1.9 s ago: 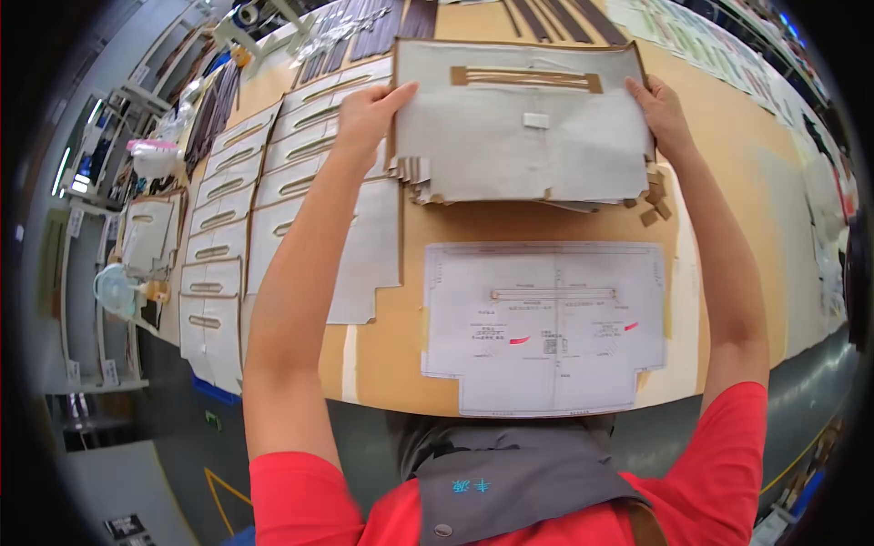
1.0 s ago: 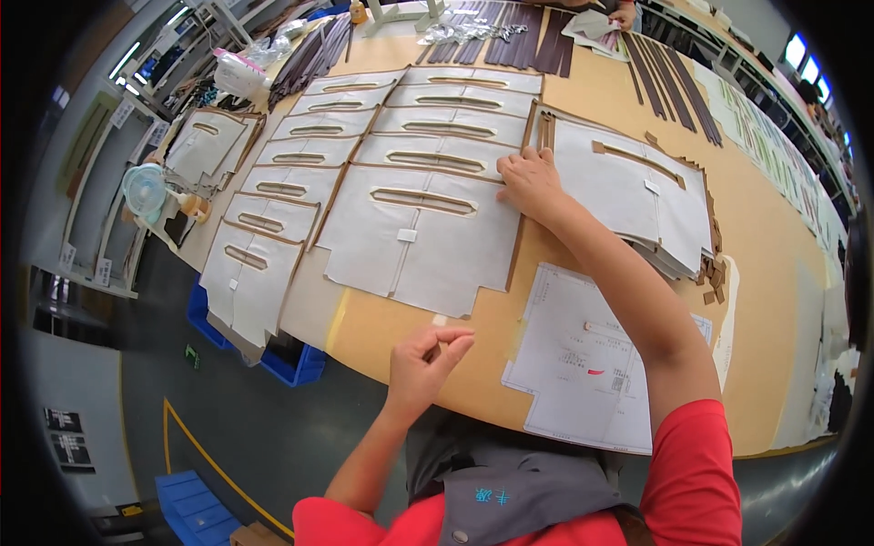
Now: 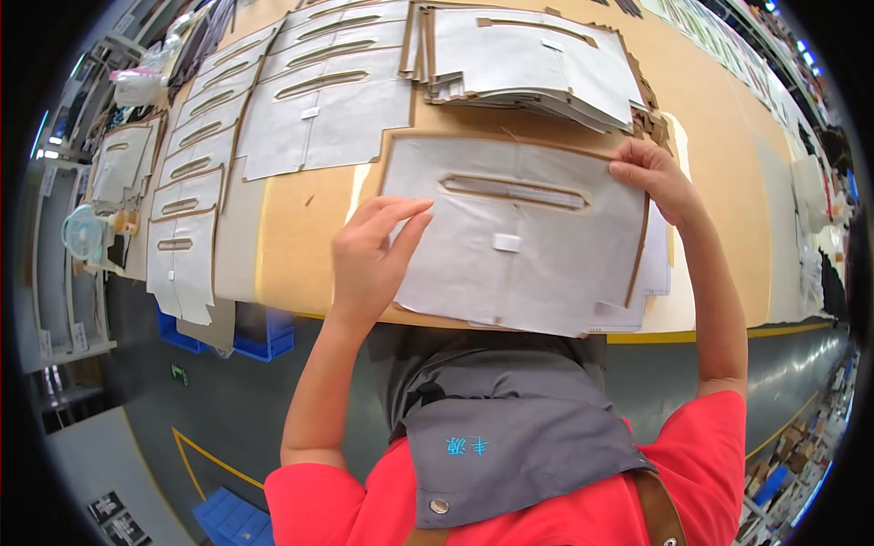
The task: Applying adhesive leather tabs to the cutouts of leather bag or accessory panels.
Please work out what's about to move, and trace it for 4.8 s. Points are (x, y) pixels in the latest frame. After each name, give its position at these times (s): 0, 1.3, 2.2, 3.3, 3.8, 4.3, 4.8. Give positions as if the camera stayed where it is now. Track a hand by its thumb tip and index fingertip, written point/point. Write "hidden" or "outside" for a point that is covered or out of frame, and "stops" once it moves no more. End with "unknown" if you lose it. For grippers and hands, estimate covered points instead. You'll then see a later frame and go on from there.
grey slotted leather panel: (509, 235) (566, 251) (562, 254) (561, 248) (566, 243) stops
bunch of brown leather tabs: hidden hidden hidden hidden (525, 264) (537, 281) (546, 284)
left hand: (421, 219)/(422, 203) (465, 229)/(485, 211) (455, 230)/(479, 211) (461, 215)/(468, 194) (529, 215)/(559, 218) (550, 235)/(573, 232) (557, 234)/(578, 239)
right hand: (611, 168)/(612, 169) (654, 209)/(665, 184) (634, 243)/(637, 225) (631, 238)/(636, 223) (570, 279)/(573, 260) (554, 290)/(560, 274) (580, 289)/(588, 279)

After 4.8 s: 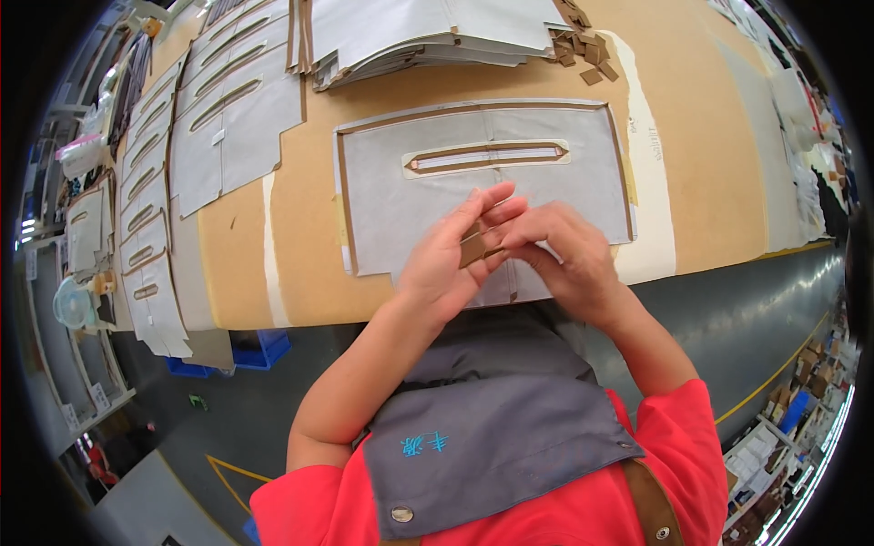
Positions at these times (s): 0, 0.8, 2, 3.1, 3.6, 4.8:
small brown leather tab: hidden (576, 159) (561, 160) (556, 156) (554, 155) (561, 150)
bunch of brown leather tabs: (475, 248) hidden hidden hidden hidden (462, 236)
left hand: (474, 190)/(507, 190) (545, 208)/(556, 189) (540, 210)/(550, 194) (542, 202)/(555, 188) (556, 143)/(535, 132) (460, 187)/(489, 173)
right hand: (511, 250)/(513, 238) (587, 149)/(585, 156) (565, 142)/(573, 154) (569, 145)/(581, 144) (559, 200)/(555, 161) (476, 251)/(474, 238)

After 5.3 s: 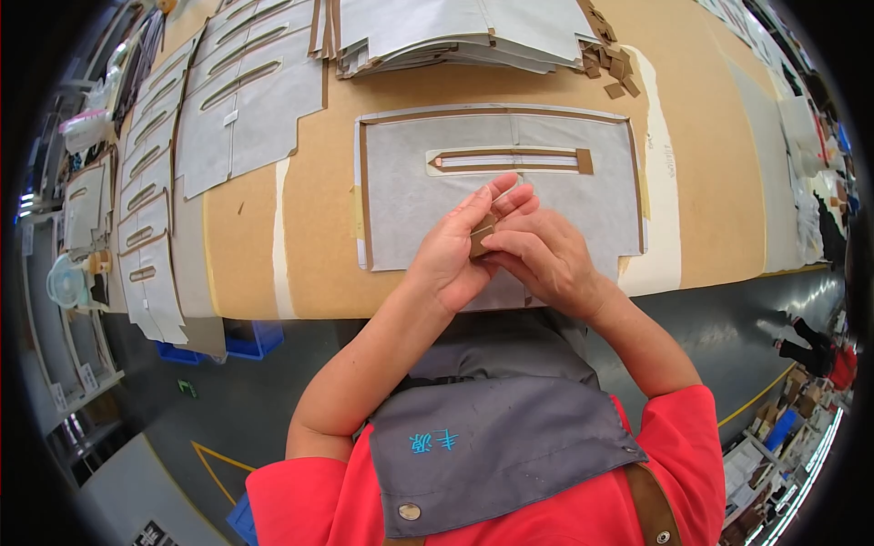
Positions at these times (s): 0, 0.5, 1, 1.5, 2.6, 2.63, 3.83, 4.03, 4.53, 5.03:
small brown leather tab: hidden (494, 208) (457, 198) (418, 171) (429, 168) stops
left hand: (484, 186)/(508, 179) (477, 216)/(488, 214) (444, 202)/(453, 204) (406, 169)/(402, 172) (418, 164)/(411, 168) (417, 165)/(410, 169) (413, 167)/(409, 171) (412, 167)/(408, 171) (417, 166)/(408, 170) (424, 170)/(409, 153)
right hand: (498, 256)/(494, 245) (521, 222)/(514, 210) (479, 233)/(474, 214) (482, 234)/(465, 196) (479, 224)/(468, 191) (479, 225)/(468, 192) (477, 228)/(468, 194) (471, 233)/(457, 186) (453, 235)/(438, 183) (494, 215)/(484, 162)

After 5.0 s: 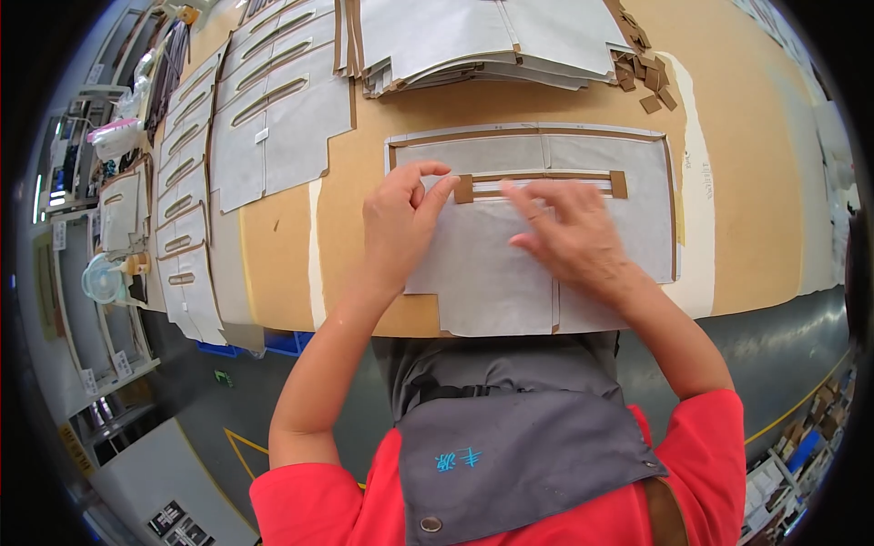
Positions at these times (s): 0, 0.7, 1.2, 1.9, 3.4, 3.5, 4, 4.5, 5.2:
grey slotted leather panel: (544, 232) (544, 232) (543, 226) (559, 103) (515, 5) stops
grey slotted leather panel: (273, 134) (273, 134) (273, 134) (273, 134) (282, 132) (285, 128) (293, 132) (292, 174) (293, 272)
grey slotted leather panel: (270, 64) (270, 64) (270, 64) (270, 64) (270, 64) (270, 64) (277, 65) (265, 98) (259, 184)
grey slotted leather panel: (275, 34) (275, 34) (275, 34) (275, 34) (275, 34) (275, 34) (276, 35) (261, 65) (244, 144)
grey slotted leather panel: (279, 10) (279, 10) (279, 10) (279, 10) (279, 10) (279, 10) (287, 8) (275, 34) (264, 93)
small brown leather tab: (619, 184) (619, 184) (614, 183) (666, 58) outside stops
small brown leather tab: (463, 188) (463, 188) (461, 187) (423, 61) outside stops
left hand: (455, 190)/(440, 171) (463, 218)/(461, 178) (457, 210)/(460, 172) (376, 121)/(378, 129) (72, 260)/(65, 241) (174, 124)/(177, 105) (233, 122)/(238, 102) (231, 161)/(234, 140) (228, 241)/(228, 215)
right hand: (525, 237)/(514, 185) (610, 229)/(617, 185) (665, 174)/(681, 150) (719, 69)/(710, 62) (348, 59)/(340, 58) (354, 56)/(346, 55) (354, 64)/(347, 62) (349, 99)/(341, 95) (351, 214)/(333, 198)

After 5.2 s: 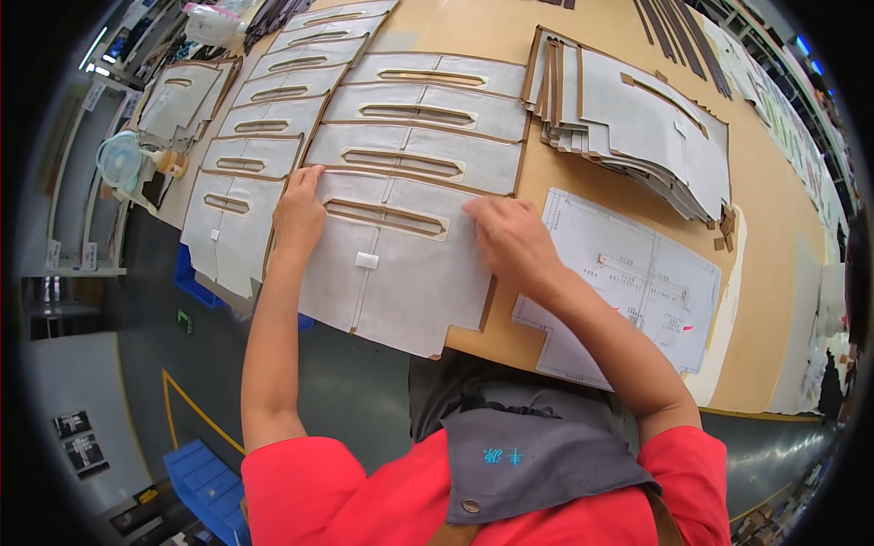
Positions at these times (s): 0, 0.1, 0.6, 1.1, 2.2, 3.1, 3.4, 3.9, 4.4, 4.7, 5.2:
grey slotted leather panel: (380, 259) (378, 259) (436, 274) (619, 313) (627, 318) (636, 309) stops
grey slotted leather panel: (403, 157) (401, 204) stops
grey slotted leather panel: (418, 111) (436, 114) stops
small brown leather tab: hidden hidden hidden hidden hidden hidden (594, 324) (612, 343) (655, 338) (640, 335) (642, 332)
bunch of brown leather tabs: hidden hidden hidden hidden hidden hidden (599, 313) (614, 334) (628, 354) (609, 352) (609, 356)
left hand: (306, 192)/(319, 166) (300, 192)/(314, 163) (240, 212)/(257, 177) (528, 261)/(557, 251) (530, 273)/(566, 260) (574, 267)/(580, 254) (615, 282)/(636, 281) (625, 306)/(636, 305) (653, 327)/(655, 330) (628, 327)/(635, 330) (633, 322)/(637, 325)
right hand: (479, 234)/(471, 211) (488, 214)/(488, 186) (564, 212)/(577, 195) (701, 277)/(703, 275) (679, 330)/(684, 311) (686, 331)/(694, 316) (639, 345)/(653, 326) (628, 360)/(636, 351) (663, 340)/(665, 331) (651, 342)/(652, 328) (641, 356)/(655, 339)

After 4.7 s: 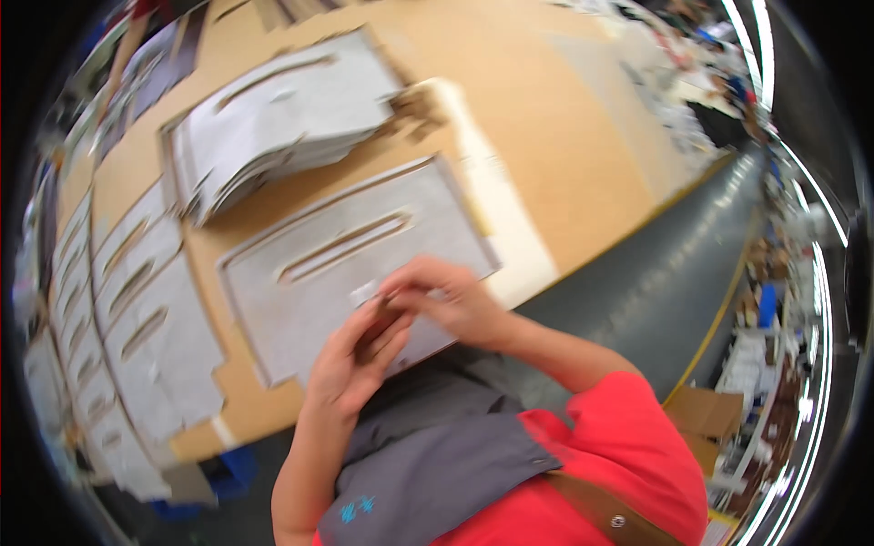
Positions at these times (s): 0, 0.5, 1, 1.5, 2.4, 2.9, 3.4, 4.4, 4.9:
small brown leather tab: (384, 302) (376, 302) (379, 305) (383, 303) (380, 302) (394, 294) (385, 302) (397, 297) (477, 229)
bunch of brown leather tabs: (369, 341) (370, 346) hidden hidden hidden hidden hidden hidden (375, 314)
left hand: (363, 307)/(386, 296) (360, 301)/(380, 292) (368, 307)/(379, 292) (376, 311)/(383, 290) (373, 310)/(383, 293) (384, 304)/(398, 288) (375, 310)/(389, 298) (398, 294)/(406, 284) (357, 282)/(371, 284)
right hand: (399, 299)/(384, 289) (397, 322)/(382, 302) (400, 321)/(387, 301) (401, 324)/(387, 301) (400, 323)/(387, 298) (411, 313)/(397, 285) (406, 323)/(389, 298) (416, 312)/(405, 284) (488, 224)/(479, 224)

